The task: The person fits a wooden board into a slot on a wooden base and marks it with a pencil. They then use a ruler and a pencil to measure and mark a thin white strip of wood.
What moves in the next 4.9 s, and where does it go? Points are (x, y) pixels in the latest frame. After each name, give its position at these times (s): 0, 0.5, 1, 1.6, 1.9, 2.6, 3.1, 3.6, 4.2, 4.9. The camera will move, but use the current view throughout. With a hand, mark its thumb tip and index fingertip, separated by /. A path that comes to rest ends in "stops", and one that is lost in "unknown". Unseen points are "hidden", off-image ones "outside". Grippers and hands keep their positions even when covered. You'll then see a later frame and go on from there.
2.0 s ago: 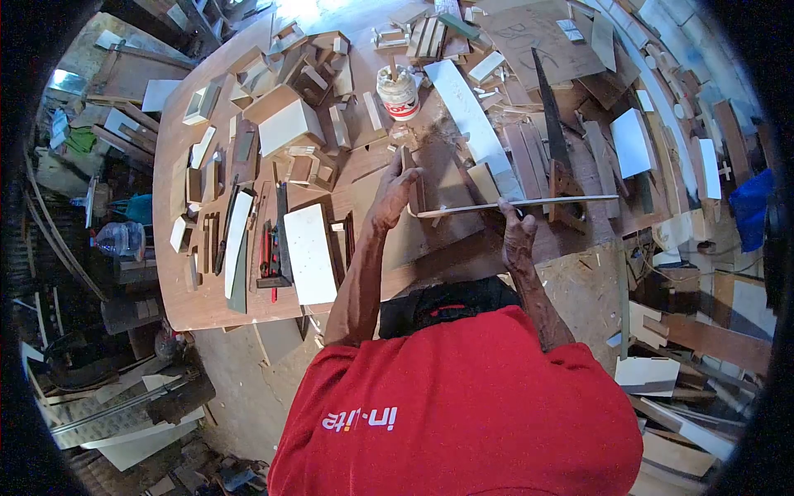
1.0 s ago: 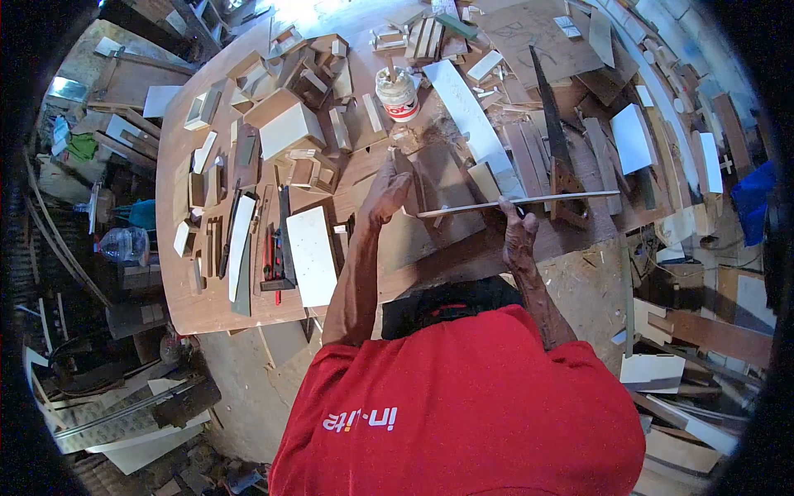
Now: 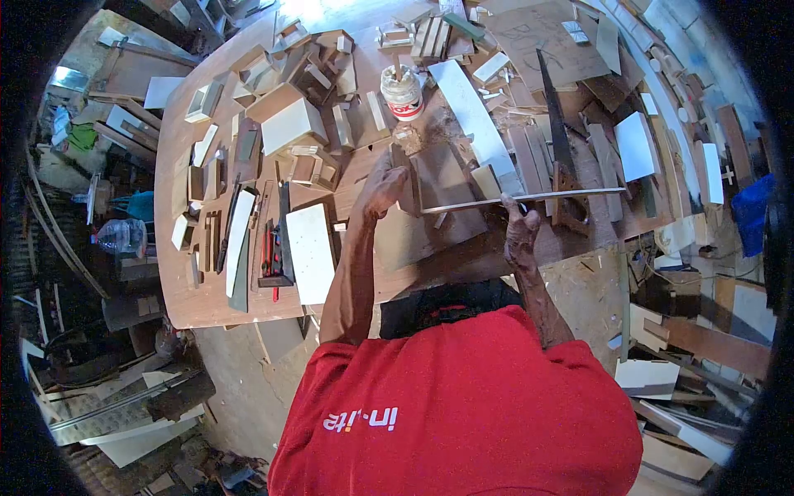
left hand: (405, 172)/(412, 151) (404, 175)/(408, 154) (406, 176)/(404, 156) (418, 172)/(411, 161) (425, 193)/(414, 175) (419, 205)/(411, 213) (422, 209)/(410, 227) stops

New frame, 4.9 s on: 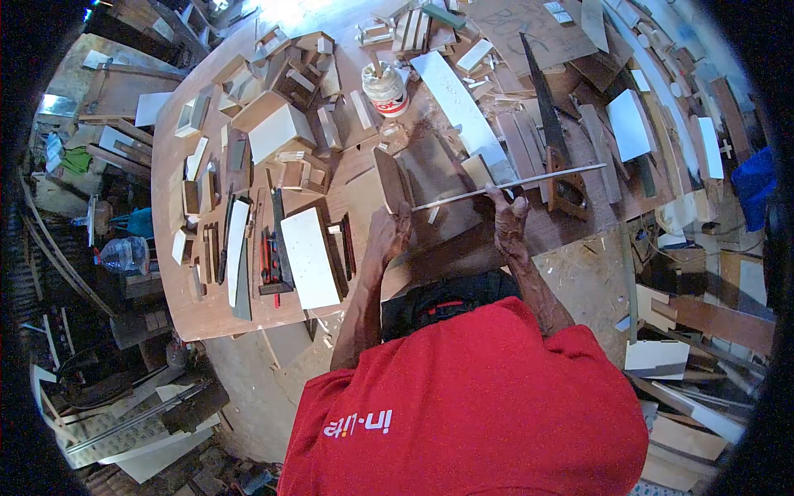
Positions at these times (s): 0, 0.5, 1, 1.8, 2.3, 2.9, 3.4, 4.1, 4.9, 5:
thin white wood strip: (510, 185) (509, 185) (509, 184) (511, 184) (509, 184) (509, 184) (509, 182) (509, 141) stops
right hand: (491, 189)/(496, 189) (488, 189)/(493, 192) (490, 187)/(496, 189) (490, 187)/(497, 196) (490, 185)/(495, 192) (490, 185)/(494, 185) (489, 184)/(494, 188) (490, 137)/(489, 141) (485, 135)/(482, 141) (486, 136)/(481, 141)

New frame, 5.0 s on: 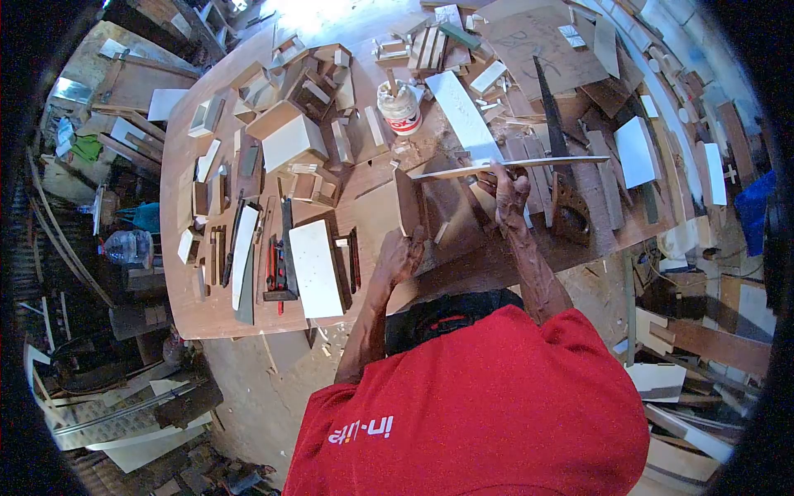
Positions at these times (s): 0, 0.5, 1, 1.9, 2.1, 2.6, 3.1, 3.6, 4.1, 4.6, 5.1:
left hand: (424, 228)/(421, 239) (417, 228)/(416, 240) (418, 230)/(417, 240) (429, 234)/(406, 193) (427, 232)/(404, 191) (427, 231)/(408, 191) (426, 234)/(411, 192) (429, 233)/(410, 191) (435, 236)/(409, 190) (427, 232)/(412, 195) (415, 234)/(409, 217)

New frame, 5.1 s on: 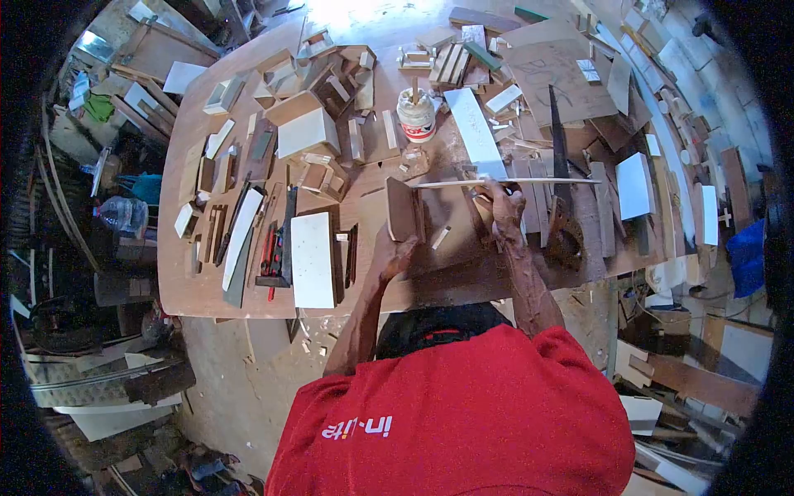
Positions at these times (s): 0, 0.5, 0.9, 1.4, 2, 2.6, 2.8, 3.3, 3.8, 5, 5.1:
small brown wooden board: (403, 210) (389, 215) (391, 213) (383, 215) stops
thin white wood strip: (509, 181) (507, 199) (513, 215) (478, 222) (465, 240) (485, 234) (480, 233) (462, 231) (457, 224) stops
red pencil: (354, 252) (354, 252) (354, 252) (354, 252) (354, 252) (353, 269) (353, 270) (360, 234) (358, 233) (376, 241) (376, 241)
black pencil: (349, 258) (349, 258) (349, 258) (349, 258) (349, 258) (362, 219) (354, 228) (356, 231) (356, 230) (395, 245) (395, 245)
left hand: (417, 236)/(411, 220) (391, 229)/(402, 231) (397, 240)/(403, 248) (433, 240)/(425, 231) (430, 225)/(418, 230) (367, 214)/(364, 210) (357, 225)/(352, 218) (357, 245)/(354, 224) (357, 245)/(347, 245) (367, 225)/(372, 237) (365, 226)/(371, 236)
right hand: (488, 179)/(486, 180) (494, 199)/(489, 192) (497, 219)/(500, 212) (465, 229)/(464, 227) (443, 249)/(448, 225) (466, 237)/(478, 223) (460, 234)/(470, 220) (444, 234)/(450, 213) (441, 227)/(445, 205) (393, 255)/(398, 259) (393, 253)/(398, 258)

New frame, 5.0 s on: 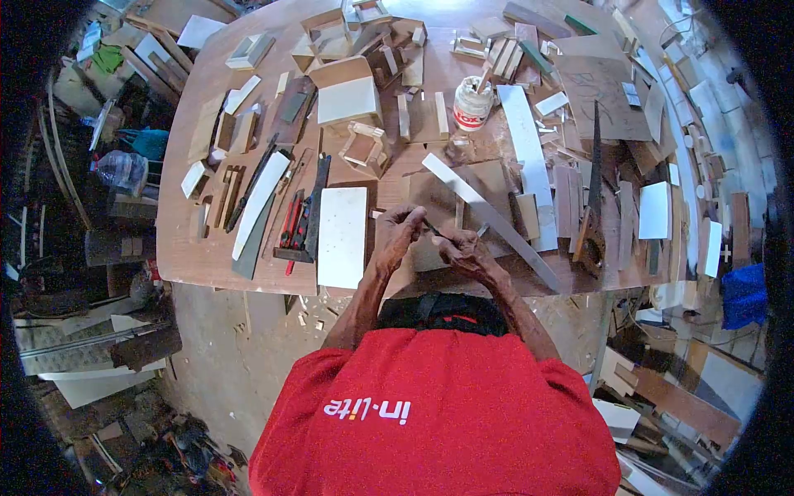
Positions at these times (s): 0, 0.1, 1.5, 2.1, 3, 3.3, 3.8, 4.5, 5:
red pencil: (419, 226) (418, 225) (397, 236) (397, 236) (397, 236) (397, 236) (397, 236) hidden hidden
black pencil: (437, 232) (437, 231) (513, 226) (509, 224) (510, 227) (510, 227) (486, 234) (509, 241) (522, 234)
steel ruler: (289, 201) (289, 201) (289, 201) (282, 197) (283, 194) (302, 197) (459, 198) (474, 197) (476, 193)
left hand: (419, 209)/(423, 222) (417, 210)/(420, 221) (295, 208)/(278, 199) (285, 205)/(273, 203) (286, 211)/(279, 209) (309, 208)/(305, 203) (465, 207)/(462, 205) (436, 171)/(422, 160) (436, 161)/(440, 154)
right hand: (439, 243)/(442, 247) (440, 241)/(443, 246) (504, 239)/(519, 223) (503, 238)/(517, 222) (503, 240)/(517, 223) (503, 239)/(517, 224) (474, 243)/(475, 241) (504, 246)/(504, 247) (513, 239)/(513, 237)

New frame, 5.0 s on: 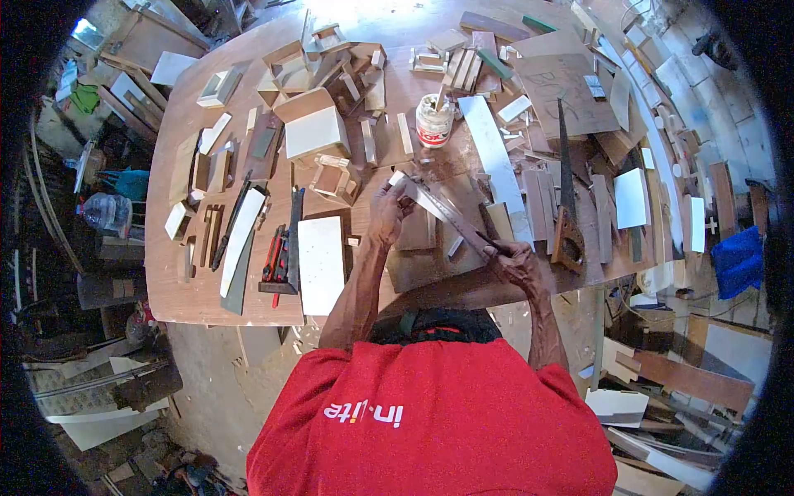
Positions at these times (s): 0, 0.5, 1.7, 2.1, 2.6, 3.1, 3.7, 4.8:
black pencil: (494, 244) (494, 237) (495, 233) (494, 232) (493, 232) (565, 229) (519, 225) (510, 236)
left hand: (402, 183)/(406, 176) (401, 180)/(407, 178) (397, 177)/(389, 171) stops
right hand: (486, 250)/(487, 247) (491, 245)/(491, 241) (492, 241)/(493, 225) (490, 240)/(492, 224) (489, 239)/(492, 225) (549, 230)/(546, 233) (516, 231)/(506, 228) (498, 228)/(502, 224)

